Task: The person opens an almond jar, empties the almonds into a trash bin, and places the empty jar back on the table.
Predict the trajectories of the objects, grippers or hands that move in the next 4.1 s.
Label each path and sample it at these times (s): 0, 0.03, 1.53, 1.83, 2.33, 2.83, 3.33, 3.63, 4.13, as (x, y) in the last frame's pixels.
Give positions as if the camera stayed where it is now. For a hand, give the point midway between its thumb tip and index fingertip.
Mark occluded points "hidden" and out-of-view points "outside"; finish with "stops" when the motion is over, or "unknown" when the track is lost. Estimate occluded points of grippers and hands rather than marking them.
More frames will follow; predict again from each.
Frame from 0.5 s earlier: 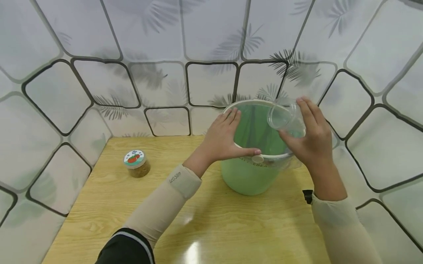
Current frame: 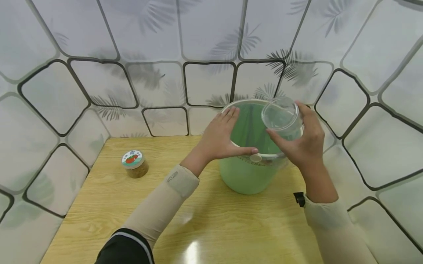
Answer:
empty clear plastic jar: (283, 118) (283, 118) (260, 124) (255, 126) (242, 133) (226, 146) (211, 159) (208, 163) (205, 168)
right hand: (281, 116) (281, 116) (257, 126) (251, 128) (240, 136) (224, 149) (210, 160) (205, 164) (203, 169)

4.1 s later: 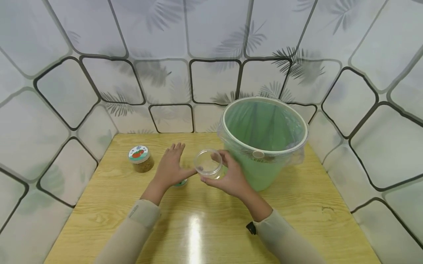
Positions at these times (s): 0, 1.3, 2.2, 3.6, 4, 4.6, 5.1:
empty clear plastic jar: (209, 164) (198, 172) (198, 175) (197, 175) (200, 173) stops
left hand: (193, 155) (180, 166) (179, 167) (177, 166) (175, 167) (172, 166) (171, 164)
right hand: (207, 165) (200, 175) (200, 180) (197, 174) (194, 173) (186, 171) (181, 171)

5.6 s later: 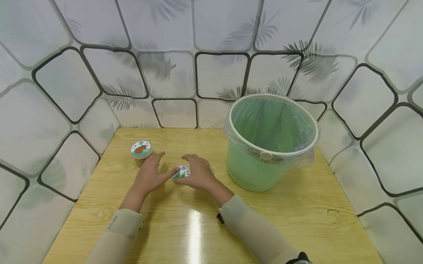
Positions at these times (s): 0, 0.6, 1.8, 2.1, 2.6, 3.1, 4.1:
left hand: (171, 160) (168, 158) (160, 152) (158, 151) (155, 149) (154, 149) (151, 148)
right hand: (178, 168) (171, 166) (164, 165) (163, 165) (162, 164) (161, 164) (158, 164)

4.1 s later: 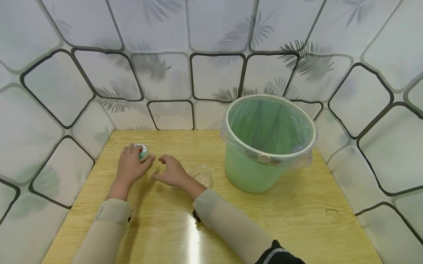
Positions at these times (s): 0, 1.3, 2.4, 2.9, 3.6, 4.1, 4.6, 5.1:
almond-filled jar with printed lid: (141, 155) (145, 158) (149, 162) (151, 160) (157, 157) (160, 156) (167, 157) (177, 157)
left hand: (147, 151) (147, 151) (151, 155) (154, 154) (158, 149) (162, 148) (169, 149) (178, 149)
right hand: (155, 167) (153, 169) (152, 165) (150, 165) (155, 164) (157, 163) (164, 164) (174, 164)

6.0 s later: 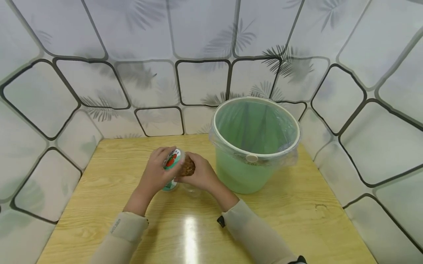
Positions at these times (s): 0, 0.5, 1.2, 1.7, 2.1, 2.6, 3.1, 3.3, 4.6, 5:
almond-filled jar with printed lid: (180, 163) (183, 164) (184, 167) (184, 167) (184, 167) (184, 167) (183, 166) (183, 165) (186, 168) (185, 169)

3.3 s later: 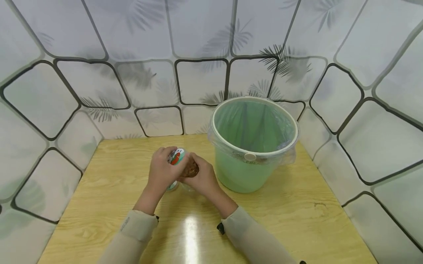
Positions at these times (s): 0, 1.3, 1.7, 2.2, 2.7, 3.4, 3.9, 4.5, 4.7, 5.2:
almond-filled jar with printed lid: (183, 163) (186, 166) (185, 167) (185, 167) (186, 167) (188, 169) (187, 169) (186, 168) (186, 169) (189, 171)
left hand: (185, 153) (185, 157) (186, 158) (186, 158) (187, 158) (187, 161) (189, 160) (187, 159) (188, 159) (190, 162)

